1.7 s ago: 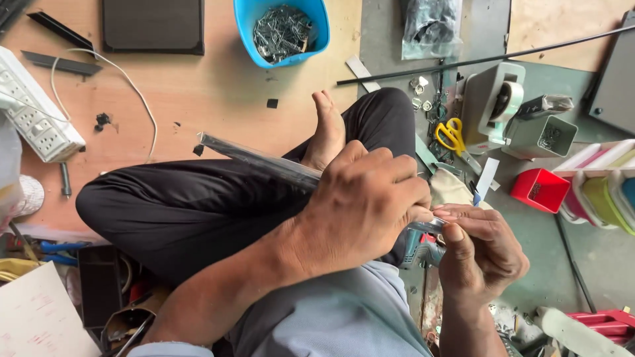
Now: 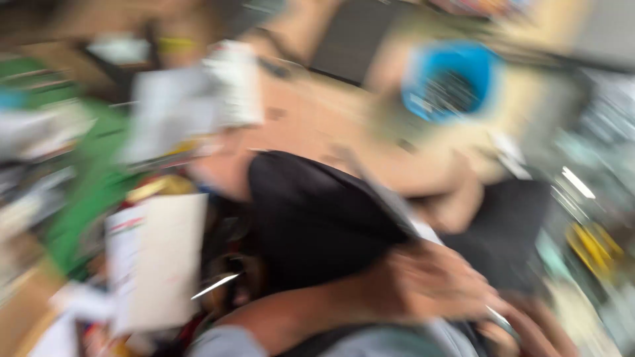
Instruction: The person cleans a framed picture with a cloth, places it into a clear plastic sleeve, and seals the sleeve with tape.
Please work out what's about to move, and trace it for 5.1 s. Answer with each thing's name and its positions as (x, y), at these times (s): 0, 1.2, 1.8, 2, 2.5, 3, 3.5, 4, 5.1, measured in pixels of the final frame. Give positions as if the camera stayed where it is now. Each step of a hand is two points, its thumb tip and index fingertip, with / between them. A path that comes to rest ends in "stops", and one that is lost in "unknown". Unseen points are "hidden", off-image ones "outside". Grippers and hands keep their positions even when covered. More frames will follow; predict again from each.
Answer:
framed picture wrapped in clear plastic: (412, 228) (403, 211) (387, 224) (384, 220) (389, 225) (419, 222) (434, 230) (391, 240) (388, 251)
left hand: (469, 302)/(490, 297) (451, 305)/(464, 306) (452, 321)/(465, 321) (454, 326)/(468, 323) (451, 310)/(450, 306) (471, 286)/(468, 279) (353, 147)/(357, 140) (341, 135)/(345, 139) (355, 129)/(365, 124)
right hand: (486, 330)/(490, 303) outside (476, 277)/(479, 288) (448, 298)/(451, 292) (444, 296)/(462, 301) (509, 291)/(507, 283) (496, 284)/(511, 283) (421, 322)/(444, 294) outside

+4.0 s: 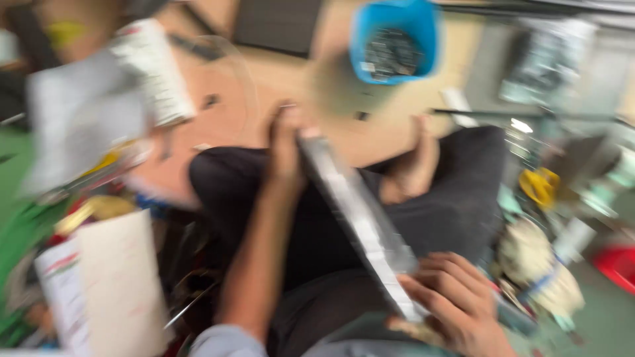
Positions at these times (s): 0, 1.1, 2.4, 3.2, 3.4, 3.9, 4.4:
framed picture wrapped in clear plastic: (359, 223) (356, 234) (405, 234) (392, 236) (412, 236) (462, 168) hidden
left hand: (291, 116)/(296, 120) (304, 109)/(313, 102) (349, 127)/(359, 118) (351, 131)/(366, 128) (375, 123)/(393, 127) (372, 135)/(371, 129) outside
right hand: (399, 301)/(417, 270) (600, 225)/(597, 230) (373, 165)/(372, 168) (374, 184)/(388, 197) (393, 176)/(408, 190) (540, 133)/(540, 134) (462, 185)/(469, 173)

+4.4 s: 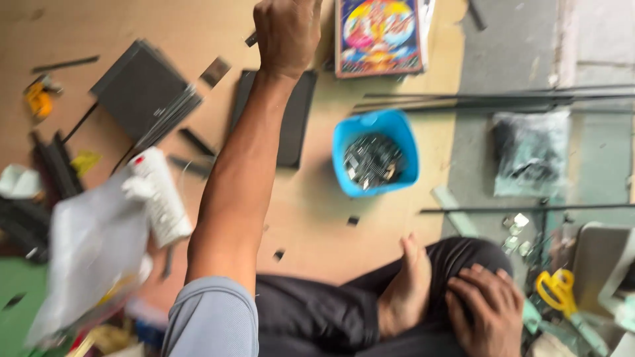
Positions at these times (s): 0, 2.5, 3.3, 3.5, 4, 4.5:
framed deity picture with black back: (278, 119) (323, 98) (447, 264) (451, 256) (463, 270) (543, 293)
cream cloth with blue trim: hidden hidden outside (402, 278) (614, 228) hidden
left hand: outside (218, 128)/(235, 110) (366, 233)/(377, 218) (358, 237)/(377, 224) (345, 245)/(377, 227) (390, 243)/(394, 215)
right hand: (449, 295)/(454, 282) (584, 339)/(630, 320) outside (410, 310)/(401, 282) (623, 240)/(618, 225) outside

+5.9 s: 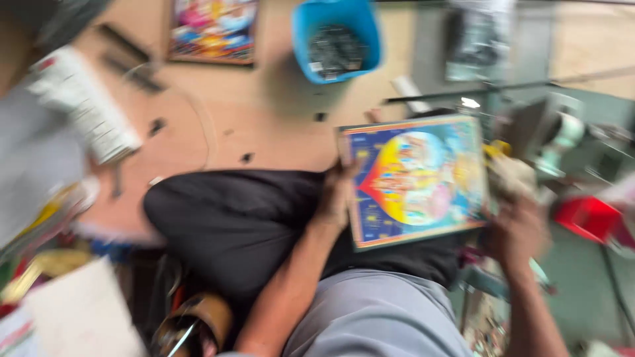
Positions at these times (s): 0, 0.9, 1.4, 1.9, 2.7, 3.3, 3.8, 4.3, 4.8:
framed deity picture with black back: (415, 181) (419, 166) (409, 169) (414, 164) (421, 156) (420, 160) (415, 160) (407, 159) (410, 172)
left hand: (358, 162)/(367, 153) (379, 114)/(377, 110) (357, 90)/(364, 75) (25, 206)/(4, 206) outside (2, 204)/outside (9, 201)/outside outside outside

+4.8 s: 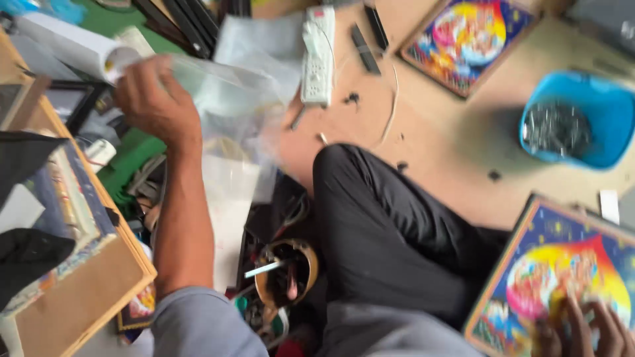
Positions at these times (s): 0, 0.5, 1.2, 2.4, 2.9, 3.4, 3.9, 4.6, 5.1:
framed deity picture with black back: (561, 288) (585, 306) (582, 297) stops
clear plastic sleeve: (226, 119) (468, 226) outside outside outside outside outside (634, 195) (620, 200)
clear plastic sleeve: (248, 164) (262, 170) stops
left hand: (174, 58)/(173, 57) (551, 340)/(580, 354) (515, 206)/(532, 177) (616, 287)/(607, 252) (623, 320)/outside (631, 302)/outside (545, 166)/(552, 153) (535, 161)/(527, 158) (565, 158)/(559, 154)
right hand: (544, 319)/(569, 296) (537, 299)/(571, 249) outside (593, 292)/outside outside (631, 330)/outside outside outside (631, 224)/outside

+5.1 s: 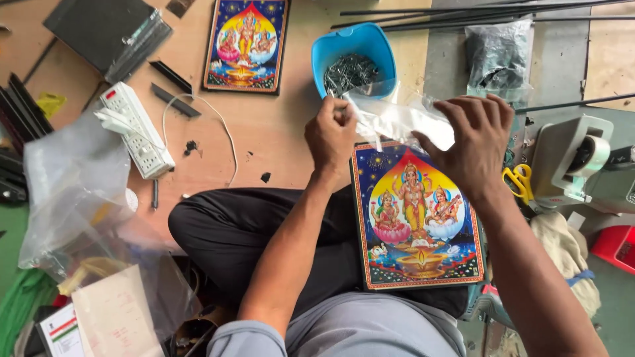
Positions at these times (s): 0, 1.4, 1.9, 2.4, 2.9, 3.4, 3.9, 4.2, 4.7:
framed deity picture with black back: (417, 213) (438, 225) (442, 228) (453, 241) (465, 238) (456, 235) (451, 236) (448, 236) (444, 237)
clear plastic sleeve: (399, 119) (462, 125) (476, 132) (486, 154) (491, 153) (484, 147) (480, 143) (477, 144) (473, 145)
left hand: (353, 108)/(347, 108) (395, 125)/(389, 126) (409, 128)/(402, 129) (420, 135)/(413, 136) (423, 134)/(416, 136) (403, 130)/(399, 133) (404, 144)/(391, 134) (394, 146)/(392, 140) (377, 151)/(374, 150)
right hand: (414, 133)/(432, 107) (524, 142)/(530, 147) (531, 174)/(531, 154) (560, 198)/(563, 181) (587, 203)/(587, 178) (558, 194)/(543, 200) (554, 194)/(539, 197) (551, 194)/(538, 195) (545, 198)/(538, 195)

